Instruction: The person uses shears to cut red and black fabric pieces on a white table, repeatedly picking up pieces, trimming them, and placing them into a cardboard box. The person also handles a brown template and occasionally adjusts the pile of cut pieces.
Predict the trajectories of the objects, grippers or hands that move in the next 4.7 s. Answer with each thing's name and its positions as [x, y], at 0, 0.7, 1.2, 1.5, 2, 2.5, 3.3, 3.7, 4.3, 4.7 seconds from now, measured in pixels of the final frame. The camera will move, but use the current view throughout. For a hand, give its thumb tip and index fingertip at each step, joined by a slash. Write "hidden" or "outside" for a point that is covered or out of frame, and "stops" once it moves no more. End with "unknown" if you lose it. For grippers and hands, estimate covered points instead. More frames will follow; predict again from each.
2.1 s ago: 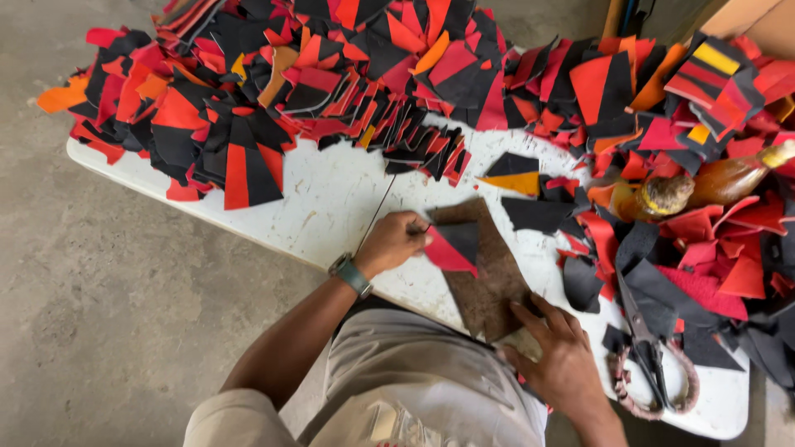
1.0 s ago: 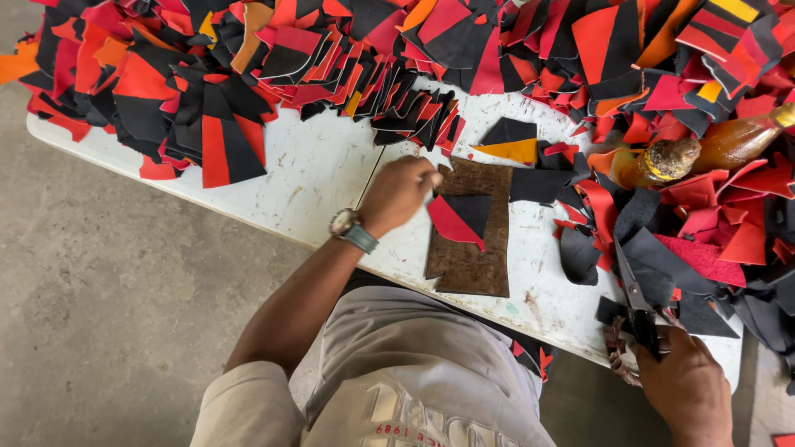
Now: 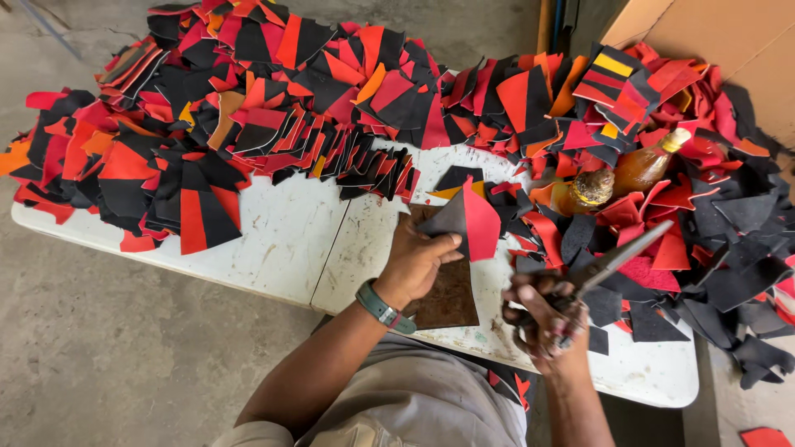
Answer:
brown template: [441, 279] [441, 279] [441, 279] [441, 279] [441, 279] [441, 279] [441, 279] [427, 269] [429, 263] [429, 263]
red and black triangle patch: [463, 223] [473, 251] [484, 202] [492, 211] [494, 224] [440, 245] [410, 262] [387, 223] [408, 263] [408, 263]
shears with wrapped handles: [574, 288] [563, 262] [522, 293] [519, 296] [514, 293] [518, 302] [530, 296] stops
left hand: [455, 240]/[449, 212] [440, 245]/[453, 192] [493, 233]/[496, 207] [503, 240]/[509, 210] [506, 253]/[513, 222] [439, 247]/[451, 221] [405, 245]/[399, 238] [358, 203]/[352, 197] [398, 237]/[391, 231] [393, 246]/[383, 223]
right hand: [526, 292]/[538, 289] [512, 273]/[529, 273] [497, 303]/[497, 309] [491, 300]/[496, 304] [491, 297]/[490, 304] [518, 317]/[529, 313] outside/[486, 446] [410, 272]/[428, 234] [446, 331]/[441, 313] [446, 328]/[441, 313]

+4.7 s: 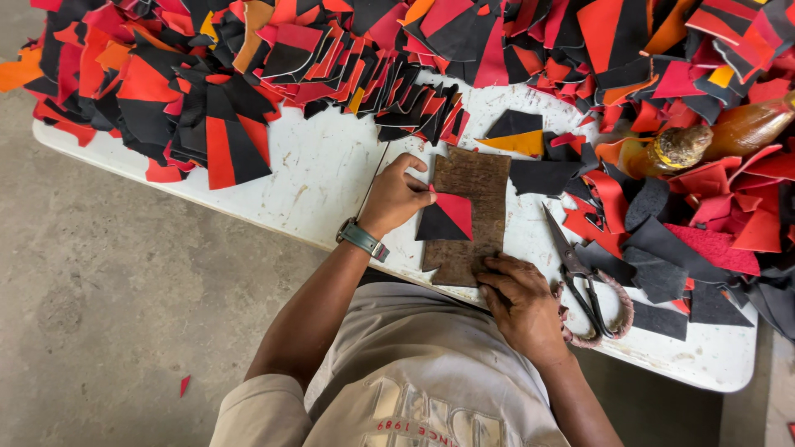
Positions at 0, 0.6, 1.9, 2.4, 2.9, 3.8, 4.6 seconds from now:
red and black triangle patch: [446, 216] [441, 218] [447, 218] [447, 218] [447, 216] [462, 222] [452, 219]
red notched fabric strip: hidden hidden outside [588, 231] [490, 224] [509, 215] [500, 229]
left hand: [432, 197]/[422, 170] [432, 196]/[418, 178] [394, 199]/[384, 191] [415, 210]/[404, 188] [435, 248]/[434, 213] [455, 224]/[487, 203] [435, 212]/[431, 191]
right hand: [485, 290]/[482, 275] [485, 294]/[486, 276] outside [607, 210]/[603, 197] [496, 207]/[505, 198] [517, 216]/[529, 202] [511, 224]/[518, 215]

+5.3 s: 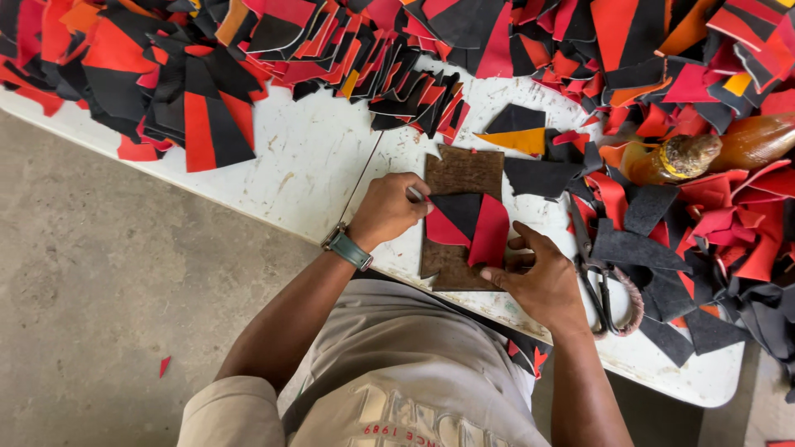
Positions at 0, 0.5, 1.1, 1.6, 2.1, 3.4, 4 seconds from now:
red and black triangle patch: [452, 220] [449, 219] [439, 216] [444, 215] [447, 230] [437, 207] [440, 210]
red notched fabric strip: [489, 231] [493, 220] [495, 214] [494, 212] [492, 212] [536, 210] [541, 253]
left hand: [429, 206]/[425, 197] [443, 251]/[442, 184] [429, 243]/[432, 181] [443, 224]/[436, 191] [448, 222]/[468, 222] [425, 208]/[410, 191] [428, 208]/[412, 191]
right hand: [484, 274]/[515, 227] [490, 256]/[513, 224] [500, 246]/[522, 224] [594, 317]/[613, 300] [502, 223]/[526, 196] [510, 248]/[524, 230] [559, 293]/[559, 276]

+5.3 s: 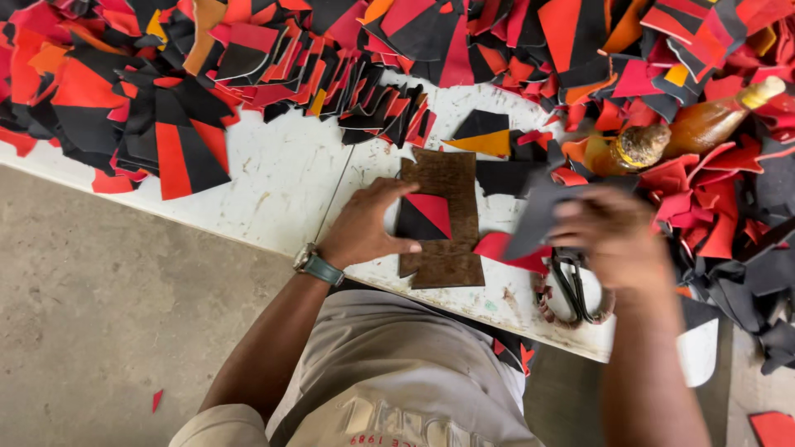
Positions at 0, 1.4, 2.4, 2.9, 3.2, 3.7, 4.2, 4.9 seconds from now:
red and black triangle patch: [424, 217] [428, 222] [422, 217] [421, 225] [417, 224] [433, 239] [438, 239] [440, 242]
black fabric strip: [540, 215] [481, 245] [462, 232] [464, 231] [462, 232] [460, 205] [461, 201] [455, 203]
left hand: [415, 246]/[412, 189] [414, 256]/[422, 187] [392, 252]/[403, 171] [402, 260]/[396, 193] [402, 264]/[406, 205] [425, 302]/[415, 235] [373, 253]/[362, 208] [425, 263]/[429, 233]
right hand: [589, 209]/[586, 201] [497, 222]/[500, 212] [462, 270]/[474, 239] [453, 259]/[472, 230] [451, 264]/[472, 229] [484, 234]/[472, 197] [497, 224]/[504, 198] [484, 193]/[483, 180]

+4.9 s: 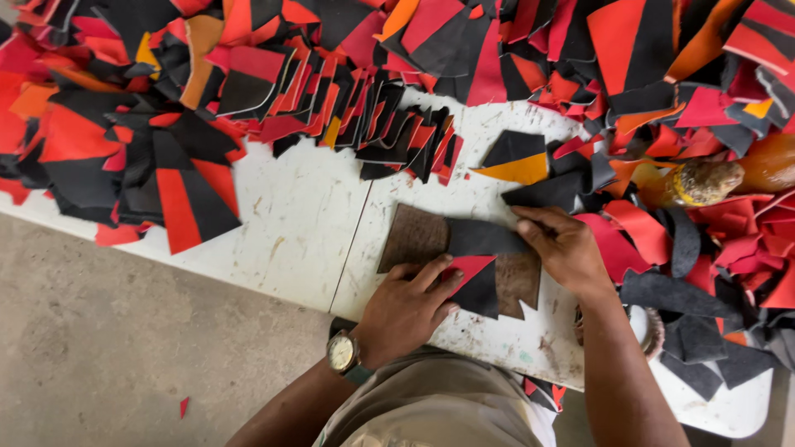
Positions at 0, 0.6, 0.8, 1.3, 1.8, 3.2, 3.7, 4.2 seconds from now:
black fabric strip: [484, 237] [486, 243] [486, 242] [487, 239] [484, 237] [469, 233] stops
left hand: [455, 312]/[459, 278] [455, 313]/[461, 276] [455, 315]/[461, 275] [446, 316]/[447, 240] [446, 314]/[449, 245] [451, 310]/[446, 280] [450, 310]/[450, 258] [453, 294]/[431, 254]
right hand: [518, 229]/[517, 212] [513, 252]/[517, 241] [512, 254]/[518, 237] [501, 289]/[516, 225] [490, 281]/[508, 225] [505, 269]/[480, 246] [527, 254]/[508, 207] [484, 242]/[487, 215]

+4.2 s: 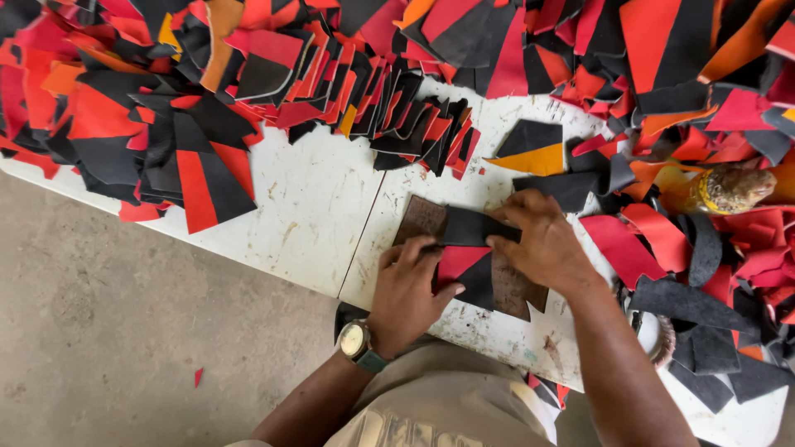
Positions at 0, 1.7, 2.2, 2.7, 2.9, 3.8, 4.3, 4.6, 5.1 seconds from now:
red and black triangle patch: [465, 273] [243, 122] [253, 92] [261, 65] stops
shears with wrapped handles: [646, 333] [646, 333] [646, 333] [646, 333] [618, 317] [685, 325] [675, 342] [611, 333] [592, 345]
black fabric strip: [478, 228] [203, 137] hidden hidden hidden hidden hidden hidden hidden
red and black four-sided patch: [461, 29] [461, 29] [461, 29] [461, 29] [461, 29] [505, 45] [544, 103] [566, 235] [554, 298]
orange and black patch: [417, 10] [417, 10] [417, 10] outside outside hidden hidden [480, 64] [480, 64]
left hand: [460, 289]/[440, 248] [247, 93]/[257, 73] [283, 4]/outside outside [468, 3]/outside [523, 22]/[520, 7] [552, 100]/[602, 58] [562, 224]/[622, 199] [558, 288]/[633, 239]
right hand: [495, 239]/[499, 211] outside [569, 415]/[520, 379] [583, 332]/[609, 311] [604, 338]/[636, 308] [641, 330]/[660, 329] [652, 322]/[629, 327] [587, 345]/[563, 331] [562, 346]/[549, 327]

